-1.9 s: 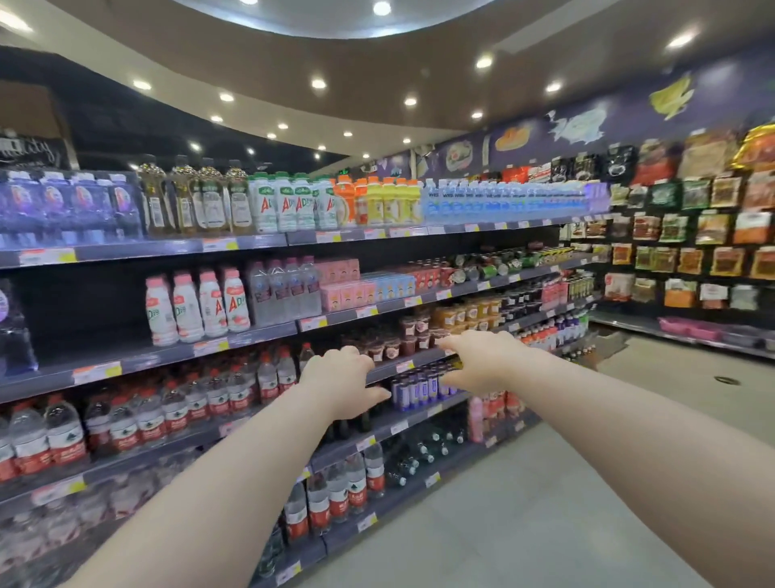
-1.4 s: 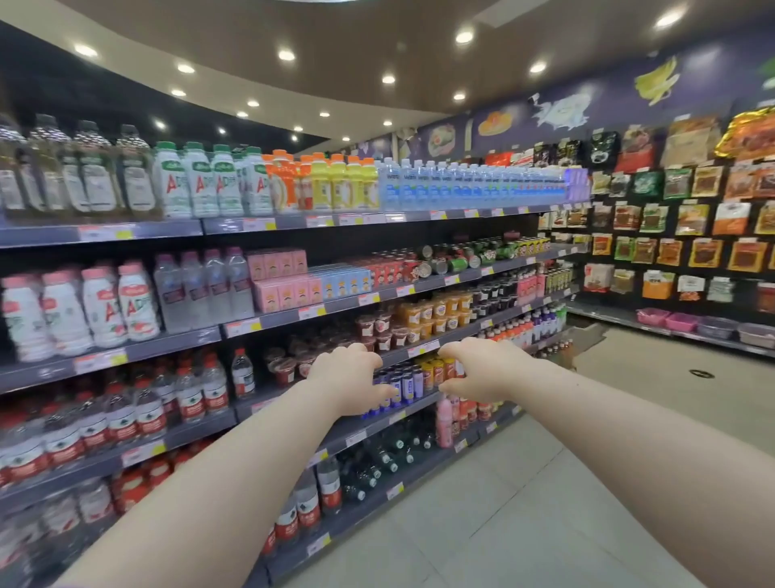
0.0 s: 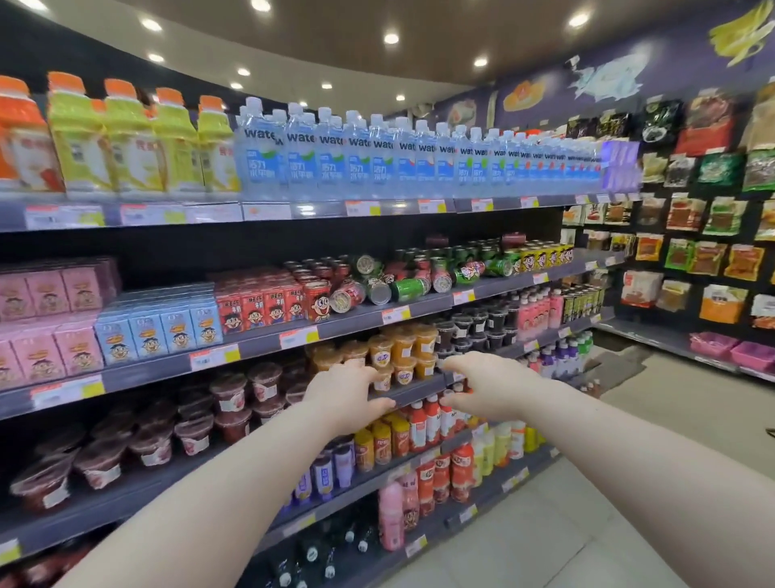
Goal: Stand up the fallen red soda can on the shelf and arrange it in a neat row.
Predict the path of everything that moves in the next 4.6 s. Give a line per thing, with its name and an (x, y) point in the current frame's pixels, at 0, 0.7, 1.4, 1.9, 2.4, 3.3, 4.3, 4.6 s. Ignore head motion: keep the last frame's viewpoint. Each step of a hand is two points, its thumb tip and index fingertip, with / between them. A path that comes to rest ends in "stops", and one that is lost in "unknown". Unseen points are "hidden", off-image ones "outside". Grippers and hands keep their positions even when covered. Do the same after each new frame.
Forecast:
left hand: (397, 397)/(382, 371) (368, 303)/(357, 292) (340, 287)/(318, 274) (332, 292)/(308, 277) (331, 294)/(314, 275) (345, 286)/(329, 268) (342, 276)/(327, 272) (342, 277)/(326, 273)
right hand: (437, 393)/(433, 356) (400, 312)/(396, 295) (360, 301)/(340, 284) (351, 306)/(325, 285) (340, 291)/(331, 274) (343, 294)/(326, 273) (337, 293)/(336, 281) (337, 284)/(329, 276)

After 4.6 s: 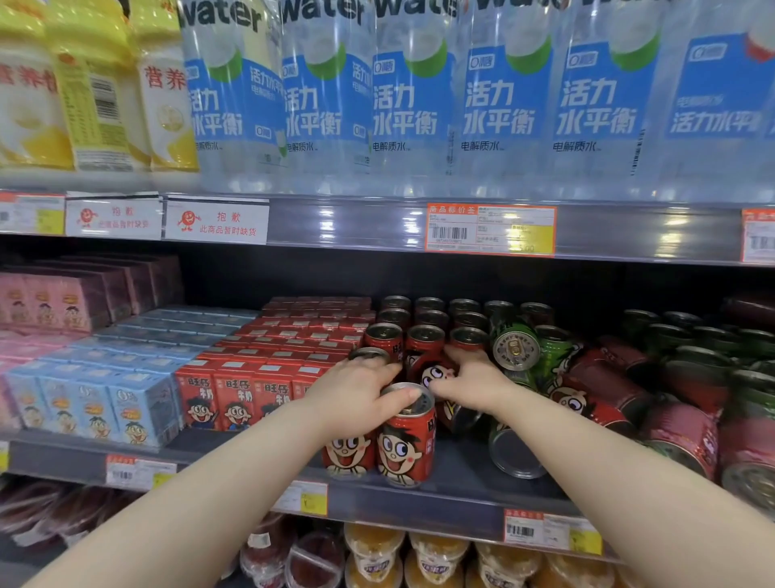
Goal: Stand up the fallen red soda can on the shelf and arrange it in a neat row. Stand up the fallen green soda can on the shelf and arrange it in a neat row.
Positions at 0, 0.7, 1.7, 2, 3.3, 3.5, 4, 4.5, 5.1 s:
red milk drink can: (446, 392) (417, 362) (421, 371) stops
green drink can: (516, 347) (516, 347) (516, 349) (525, 333) (594, 385) (589, 386) (719, 395) outside outside
green drink can: (516, 443) (516, 443) (516, 443) (516, 443) (504, 432) (508, 435) (548, 379) outside outside
left hand: (418, 387)/(405, 356) (411, 387)/(384, 352) (467, 376)/(444, 347) (464, 383)/(442, 354) (520, 450)/(466, 377) (531, 446)/(471, 360) (581, 379)/(509, 322) outside outside
right hand: (420, 389)/(424, 355) (407, 384)/(424, 341) (549, 357)/(483, 317) (516, 355)/(509, 305) (542, 359)/(553, 325) (536, 362)/(550, 330) (648, 359)/(669, 329) outside outside

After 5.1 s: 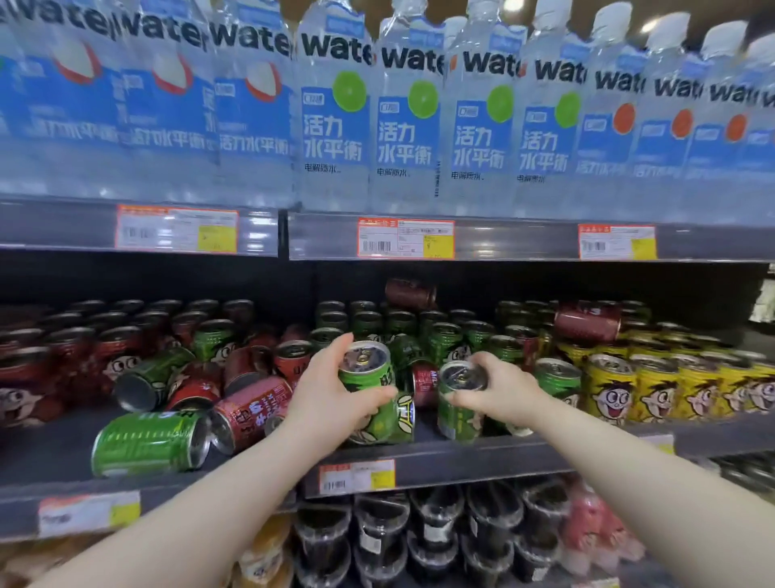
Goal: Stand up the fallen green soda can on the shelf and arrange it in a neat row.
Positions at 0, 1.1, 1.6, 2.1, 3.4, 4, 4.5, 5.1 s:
green drink can: (368, 390) (316, 372) (370, 402) (371, 403) (352, 401) stops
green drink can: (150, 443) (150, 443) (150, 443) (150, 443) (127, 424) (90, 424) (84, 411) (183, 375)
green drink can: (400, 418) (385, 397) (416, 405) (415, 405) (406, 400) stops
left hand: (395, 388)/(352, 327) (343, 367)/(313, 311) (395, 397)/(364, 344) (397, 412)/(366, 352) (123, 429)/(126, 382) (111, 409)/(84, 353) (64, 407)/(69, 393) (145, 395)/(159, 370)
right hand: (443, 390)/(463, 365) (370, 413)/(369, 346) (413, 414)/(408, 351) (409, 420)/(398, 351) (108, 464)/(129, 374) (84, 464)/(113, 381) (79, 438)/(108, 361) (152, 373)/(181, 340)

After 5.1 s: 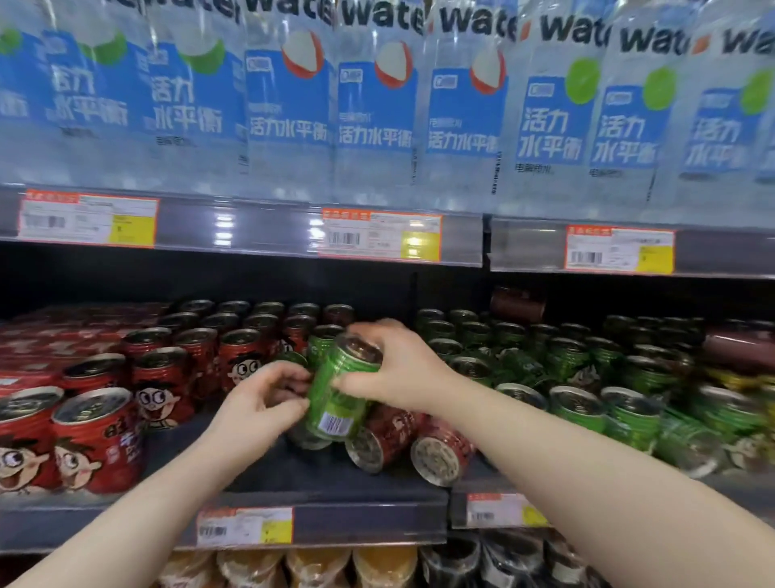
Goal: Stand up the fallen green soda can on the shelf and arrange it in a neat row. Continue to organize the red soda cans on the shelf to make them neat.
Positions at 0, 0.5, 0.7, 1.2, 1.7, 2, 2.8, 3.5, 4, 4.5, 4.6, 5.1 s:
green drink can: (341, 388) (529, 335) (560, 351) (583, 369) stops
red milk drink can: (443, 451) (443, 451) (455, 438) (457, 430) (437, 423) (409, 405) (235, 428) (217, 429) (201, 462) stops
red milk drink can: (383, 436) (383, 436) (383, 436) (383, 436) (383, 436) (378, 437) (369, 438) (259, 437) (260, 438) (266, 431) (267, 431) (259, 432)
red milk drink can: (317, 403) (317, 403) (317, 403) (317, 403) (317, 403) (317, 403) (317, 403) (317, 403) (317, 403) (310, 407) (313, 387) (321, 421)
left hand: (310, 407)/(317, 381) (445, 410)/(432, 386) (492, 430)/(453, 390) (496, 459)/(442, 399) (479, 422)/(441, 393) (445, 428)/(393, 352) (251, 427)/(223, 371) (216, 421)/(227, 364) (274, 437)/(272, 368) (274, 421)/(266, 374) (273, 421)/(266, 373) (263, 437)/(269, 374)
right hand: (326, 386)/(334, 349) (513, 322)/(516, 292) (547, 337)/(534, 307) (578, 366)/(558, 305) (474, 455)/(425, 364) (424, 439)/(405, 359) (382, 464)/(340, 395) (229, 455)/(263, 387) (329, 390)/(298, 362) (313, 430)/(290, 371) (310, 417)/(305, 354) (313, 424)/(308, 368)

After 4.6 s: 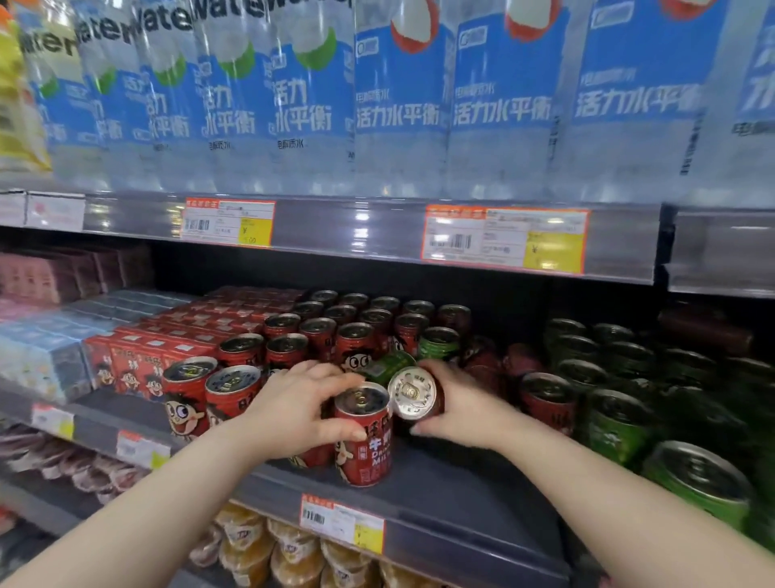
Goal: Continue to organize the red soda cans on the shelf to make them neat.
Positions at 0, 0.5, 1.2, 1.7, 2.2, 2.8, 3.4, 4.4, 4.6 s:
red milk drink can: (363, 434) (354, 432) (344, 433) stops
red milk drink can: (415, 394) (420, 432) (413, 445) stops
green drink can: (387, 367) (387, 367) (388, 359) (380, 348) (439, 359) (470, 455) stops
red milk drink can: (476, 393) (476, 393) (476, 393) (476, 393) (476, 393) (476, 393) hidden (334, 363) (315, 361)
left hand: (365, 431)/(370, 373) (357, 442)/(373, 375) (402, 369)/(385, 344) (391, 352)/(380, 340) (421, 390)/(426, 337) (427, 388)/(430, 371) (384, 408)/(388, 384) (299, 425)/(314, 363) (297, 424)/(310, 365)
right hand: (410, 426)/(410, 357) (411, 436)/(412, 373) (401, 363)/(399, 364) (379, 336)/(389, 343) (441, 367)/(458, 321) (460, 401)/(480, 356) (401, 375)/(425, 364) (310, 363)/(327, 348) (289, 362)/(318, 344)

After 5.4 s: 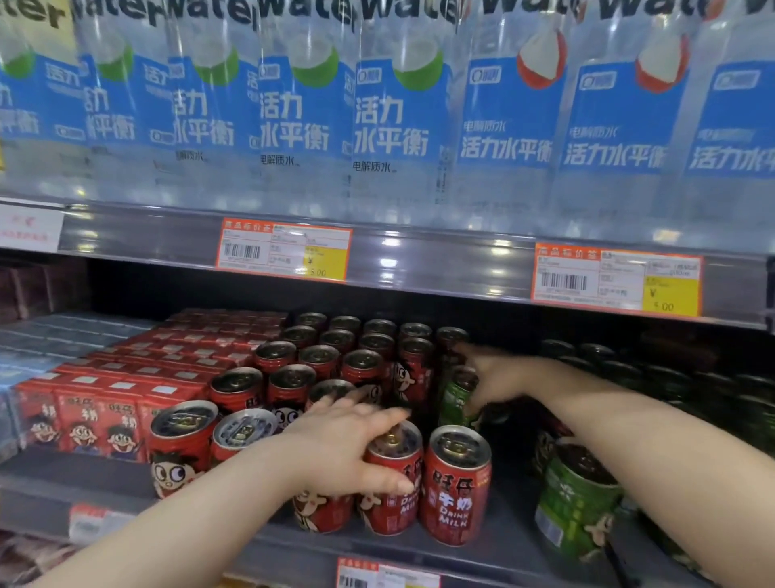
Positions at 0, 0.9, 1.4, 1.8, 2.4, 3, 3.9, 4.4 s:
green drink can: (460, 395) (517, 471) stops
red milk drink can: hidden (471, 385) (453, 394) (407, 396) (386, 391) stops
red milk drink can: hidden hidden hidden hidden (485, 391) (468, 383) (431, 392) (418, 389)
left hand: (410, 483)/(411, 404) (451, 441)/(434, 387) (448, 440)/(428, 392) (386, 429)/(363, 373) (387, 398)/(378, 365) (420, 417)/(398, 376) (415, 420)/(395, 382) (363, 356)/(369, 354)
right hand: (463, 414)/(454, 348) (456, 385)/(483, 371) (469, 417)/(459, 363) (398, 408)/(396, 364) (450, 324)/(452, 327) (448, 390)/(470, 377) (420, 406)/(426, 376) (425, 375)/(422, 354)

